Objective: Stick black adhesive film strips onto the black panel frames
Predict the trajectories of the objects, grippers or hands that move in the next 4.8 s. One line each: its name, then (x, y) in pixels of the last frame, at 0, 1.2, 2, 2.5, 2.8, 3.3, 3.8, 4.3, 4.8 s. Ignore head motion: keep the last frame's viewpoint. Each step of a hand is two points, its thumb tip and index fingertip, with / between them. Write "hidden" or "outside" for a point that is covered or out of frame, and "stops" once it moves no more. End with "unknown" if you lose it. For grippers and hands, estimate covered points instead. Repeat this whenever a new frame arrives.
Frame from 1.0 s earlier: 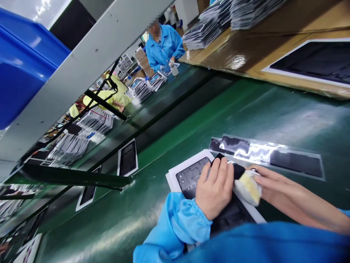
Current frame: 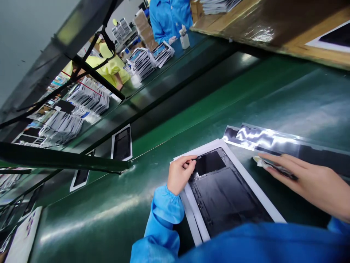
yellow and white wiping pad: (261, 162) hidden hidden (222, 158) (221, 159) (221, 159) (221, 159) (221, 160) (211, 159)
black adhesive film piece: (209, 163) (206, 164) (207, 163) (206, 163) (205, 163) (203, 164) stops
left hand: (194, 162)/(198, 158) (193, 163)/(198, 160) (194, 163)/(198, 159) (194, 163)/(198, 159) (195, 164)/(198, 160) (196, 166)/(199, 161) (197, 165)/(199, 160) (193, 174)/(199, 168) (187, 179)/(202, 174)

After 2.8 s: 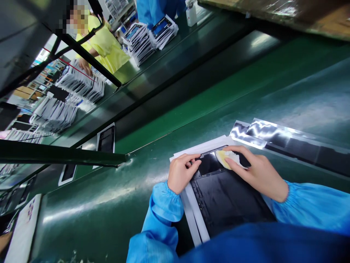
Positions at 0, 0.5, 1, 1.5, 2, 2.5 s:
yellow and white wiping pad: (227, 159) (228, 159) (227, 159) (227, 159) (216, 158) (216, 161)
left hand: (197, 162)/(200, 157) (198, 163)/(201, 158) (199, 163)/(201, 156) (194, 172)/(201, 165) (187, 176)/(203, 172) (186, 177)/(202, 172)
right hand: (226, 158)/(222, 151) (227, 159)/(224, 151) (226, 159)/(223, 151) (225, 159)/(223, 151) (212, 159)/(209, 153) (220, 158)/(216, 152)

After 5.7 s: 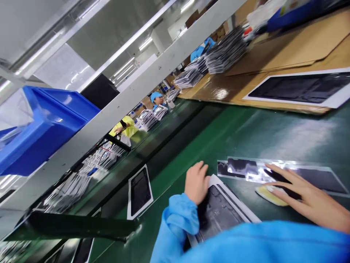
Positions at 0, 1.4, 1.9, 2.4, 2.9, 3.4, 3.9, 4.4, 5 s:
yellow and white wiping pad: (272, 195) (293, 196) (255, 211) (234, 205) (218, 193) (217, 197) (217, 198) stops
black panel frame on white paper: (221, 216) (233, 244) stops
black adhesive film piece: hidden (217, 162) (228, 195) (212, 204) (207, 206) stops
left hand: (203, 175)/(204, 165) (215, 159)/(226, 169) (235, 212)/(233, 198) (199, 206)/(201, 204) (194, 208)/(198, 203) (195, 208)/(199, 203) (195, 208)/(198, 203) (195, 207)/(199, 203) (199, 210)/(200, 203)
right hand: (270, 191)/(259, 183) (286, 192)/(274, 185) (244, 198)/(233, 200) (229, 196)/(225, 195) (213, 193)/(216, 191) (214, 197)/(212, 191) (214, 198)/(211, 192) stops

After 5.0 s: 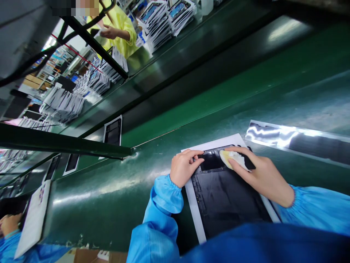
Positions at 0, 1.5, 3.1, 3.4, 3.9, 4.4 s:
yellow and white wiping pad: (232, 159) (222, 155) (238, 160) (245, 163) (244, 164) hidden
black panel frame on white paper: (230, 196) (230, 196) (217, 170) (230, 178) (233, 177) (273, 183)
left hand: (201, 159)/(204, 154) (191, 173)/(203, 168) (211, 147)/(210, 146) (207, 145)/(208, 147) (209, 145)/(210, 148) (198, 142)/(188, 121)
right hand: (229, 159)/(224, 152) (218, 152)/(213, 147) (240, 155)/(237, 136) (249, 156)/(236, 137) (250, 155)/(234, 140) unknown

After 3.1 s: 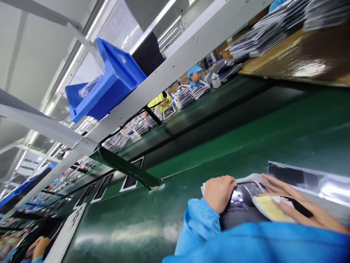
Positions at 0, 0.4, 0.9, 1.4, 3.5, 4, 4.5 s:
yellow and white wiping pad: (273, 208) (275, 207) (273, 207) hidden hidden hidden outside
black panel frame on white paper: (244, 210) (256, 216) (256, 211) (268, 197) (262, 137) stops
long clear backing sheet with black film: (314, 183) (314, 183) (314, 183) (314, 183) outside outside outside
left hand: (235, 185)/(234, 184) (230, 183)/(232, 185) (232, 182)/(234, 186) (217, 174)/(208, 157) outside outside outside
right hand: (274, 200)/(265, 178) (274, 196)/(260, 177) (274, 195)/(256, 179) unknown

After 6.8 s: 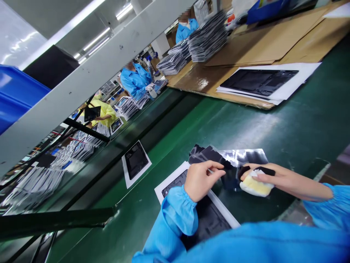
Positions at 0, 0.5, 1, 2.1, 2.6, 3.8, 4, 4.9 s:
yellow and white wiping pad: (256, 184) hidden hidden (188, 178) stops
black adhesive film piece: (230, 178) (179, 183) (180, 187) stops
left hand: (221, 171)/(222, 168) (171, 180)/(172, 181) (171, 186)/(172, 186) (171, 187)/(173, 187) stops

